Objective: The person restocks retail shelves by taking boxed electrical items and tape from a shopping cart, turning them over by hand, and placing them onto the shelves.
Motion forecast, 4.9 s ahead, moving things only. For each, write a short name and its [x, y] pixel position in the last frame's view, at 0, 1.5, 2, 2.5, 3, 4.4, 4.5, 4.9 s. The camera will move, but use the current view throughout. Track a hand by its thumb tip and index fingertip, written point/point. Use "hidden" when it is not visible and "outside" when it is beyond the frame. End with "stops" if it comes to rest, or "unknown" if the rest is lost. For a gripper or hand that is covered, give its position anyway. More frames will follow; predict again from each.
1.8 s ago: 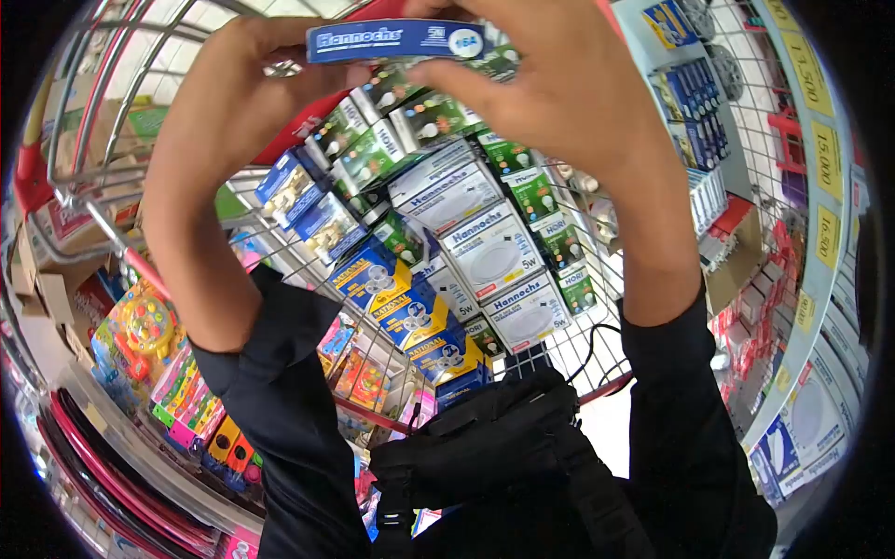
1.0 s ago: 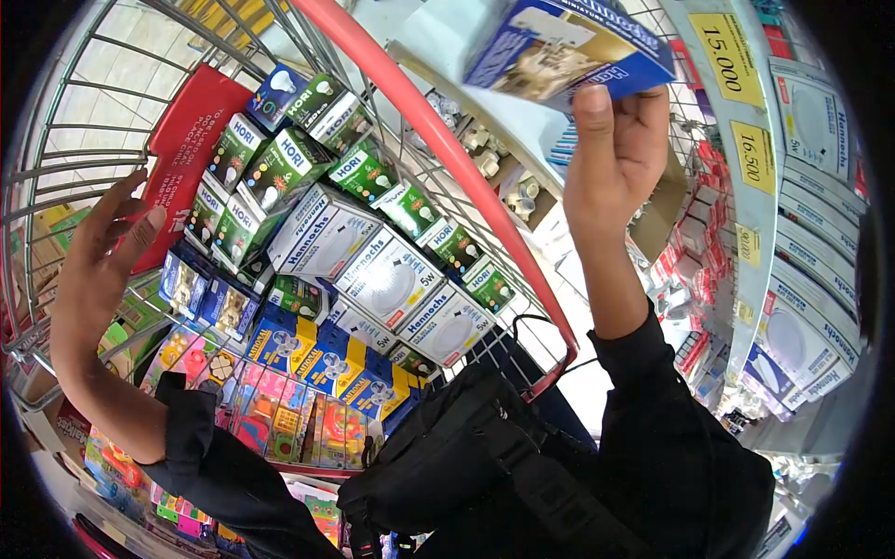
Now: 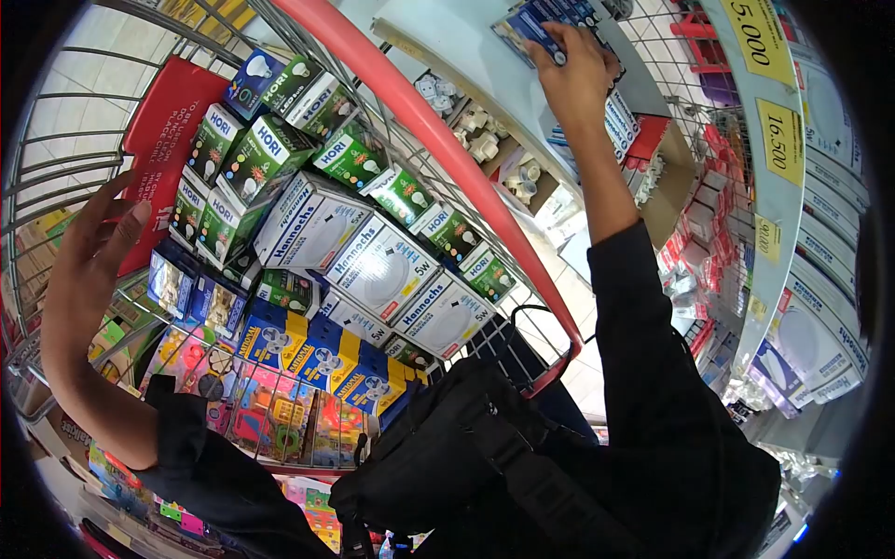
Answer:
blue Hannochs circuit breaker box: [548, 42] [529, 54] [529, 54] [529, 54] hidden hidden hidden hidden
blue Hannochs circuit breaker box: [171, 282] [171, 282] [171, 282] [160, 298] [130, 126] [146, 172] [94, 191] outside
left hand: [140, 206]/[127, 177] [143, 205]/[131, 182] [98, 227]/[107, 185] [106, 210]/[119, 169] [111, 184]/[125, 101] [173, 191]/[152, 120] [162, 194]/[135, 101] [151, 216]/[128, 166]
right hand: [533, 45]/[545, 30] outside [179, 274]/[162, 239] [172, 290]/[150, 260] [165, 165]/[116, 111] [198, 177]/[157, 123] [166, 174]/[120, 104] outside

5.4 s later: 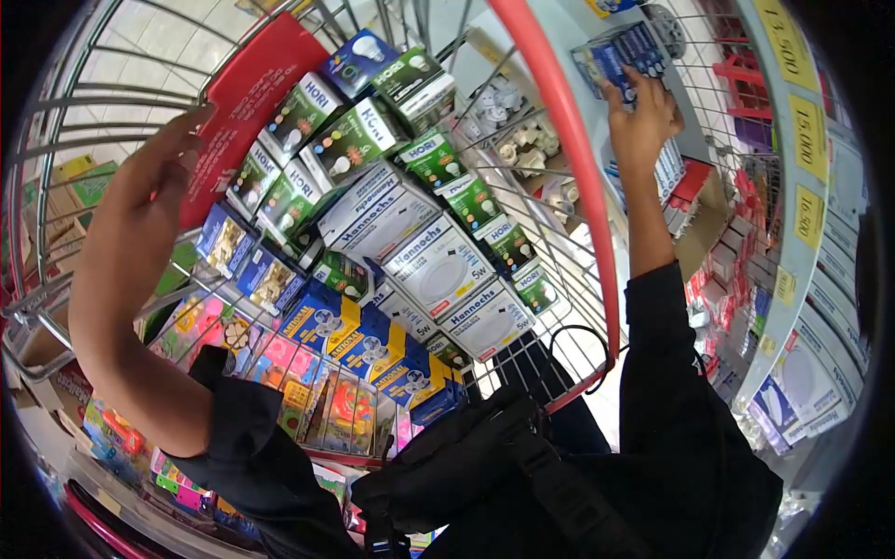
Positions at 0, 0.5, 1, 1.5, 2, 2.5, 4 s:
blue Hannochs circuit breaker box: [270, 281] [270, 281] [270, 281] [248, 282] [221, 170] [272, 77] [608, 79]
left hand: [190, 154]/[202, 116] [175, 157]/[188, 127] [141, 202]/[174, 135] [142, 208]/[169, 152] [151, 212]/[182, 112] [203, 130]/[216, 63] [187, 178]/[185, 135]
right hand: [609, 84]/[626, 69] [599, 82]/[621, 68] [311, 187]/[318, 104] [262, 293]/[240, 242] [258, 187]/[216, 142] [328, 58]/[278, 1] [603, 90]/[619, 73]

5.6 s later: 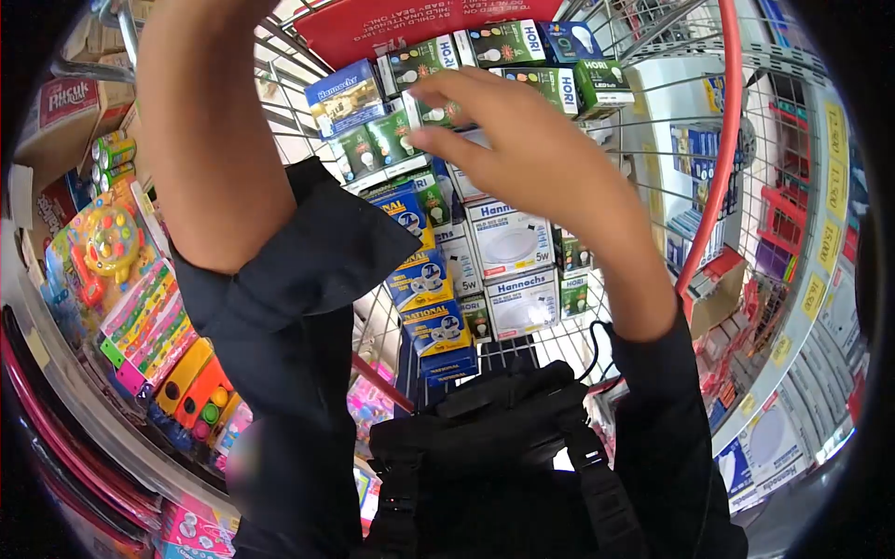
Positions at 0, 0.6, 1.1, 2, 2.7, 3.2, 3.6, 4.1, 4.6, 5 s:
blue Hannochs circuit breaker box: [345, 99] [341, 104] [642, 39] [767, 135] [695, 155] [685, 151] [685, 153] [684, 153] [690, 159] [703, 170]
left hand: outside outside [632, 71]/[646, 14] [537, 78]/[520, 2] [554, 88]/[531, 36] [551, 92]/[535, 37] [547, 91]/[529, 38] [556, 97]/[535, 43] [553, 95]/[529, 43] [554, 93]/[527, 40]
right hand: [419, 138]/[435, 89] [345, 102]/[373, 67] [670, 92]/[710, 60] [770, 163]/[800, 156] [694, 163]/[707, 163] [677, 160]/[708, 137] [679, 161]/[705, 135] [680, 161]/[706, 136] [678, 164]/[715, 141] [719, 204]/[715, 200]

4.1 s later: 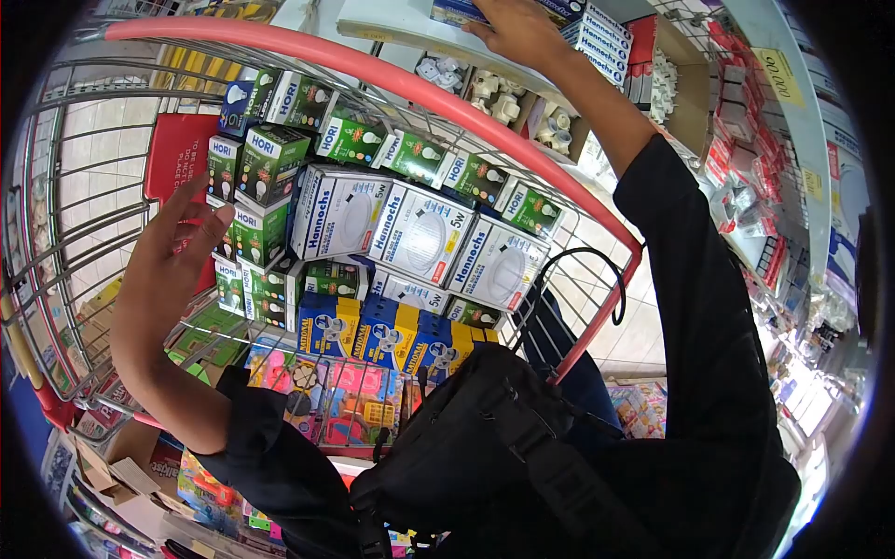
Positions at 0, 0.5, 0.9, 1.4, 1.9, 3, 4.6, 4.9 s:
blue and yellow National tape box: [327, 326] [327, 326] [327, 326] [327, 326] [327, 326] [327, 326] [327, 326] [323, 303]
left hand: [224, 214]/[205, 180] [223, 214]/[206, 183] [221, 215]/[202, 186] [167, 217]/[162, 197] [124, 246]/[141, 260] [140, 213]/[146, 228] unknown
right hand: [472, 20]/outside [466, 27]/outside [515, 11]/[514, 11] outside [181, 78]/[165, 47] [196, 67]/[191, 36] unknown

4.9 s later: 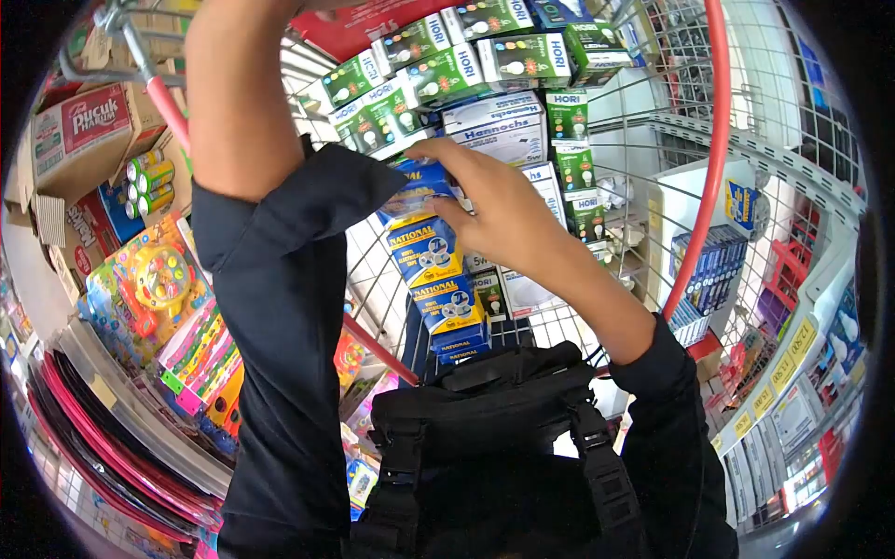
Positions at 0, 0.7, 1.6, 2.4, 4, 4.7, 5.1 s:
blue and yellow National tape box: [417, 190] [755, 301] [757, 217] [753, 212] [755, 225] stops
blue and yellow National tape box: hidden [406, 207] [406, 207] [406, 207] hidden [543, 60] [539, 60]
right hand: [439, 200]/[422, 155] [743, 320]/[767, 323] [751, 219]/[769, 222] [745, 208]/[769, 212] unknown

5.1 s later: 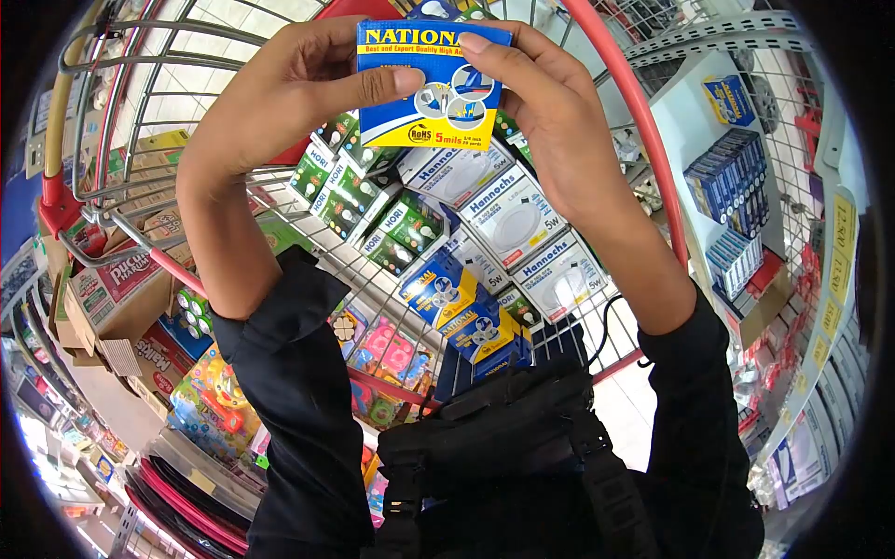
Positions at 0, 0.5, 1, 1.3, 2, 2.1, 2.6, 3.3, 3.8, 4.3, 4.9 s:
blue and yellow National tape box: [431, 84] [429, 88] [381, 118] [454, 3] [734, 107] [730, 106] [725, 103] stops
blue and yellow National tape box: [439, 288] [439, 288] [439, 288] [439, 288] [439, 288] [439, 288] [439, 288] [439, 288] [439, 288] [428, 297] [452, 117]
left hand: [412, 88]/[421, 60] [400, 93]/[402, 69] [398, 113]/[400, 82] [337, 108]/[328, 102] [340, 94]/[324, 98] [344, 93]/[327, 97] [351, 93]/[330, 98] [351, 90]/[328, 88] [352, 87]/[322, 94] [379, 80]/[338, 102] [431, 118]/[414, 90]
right hand: [475, 43]/[453, 42] [466, 51]/[446, 49] [422, 97]/[436, 86] [560, 28]/outside [731, 105]/[746, 99] [727, 108]/[741, 103] [728, 110]/[744, 103] [738, 97]/[747, 94] [437, 257]/[414, 215] [436, 305]/[418, 273] [473, 89]/[479, 60]

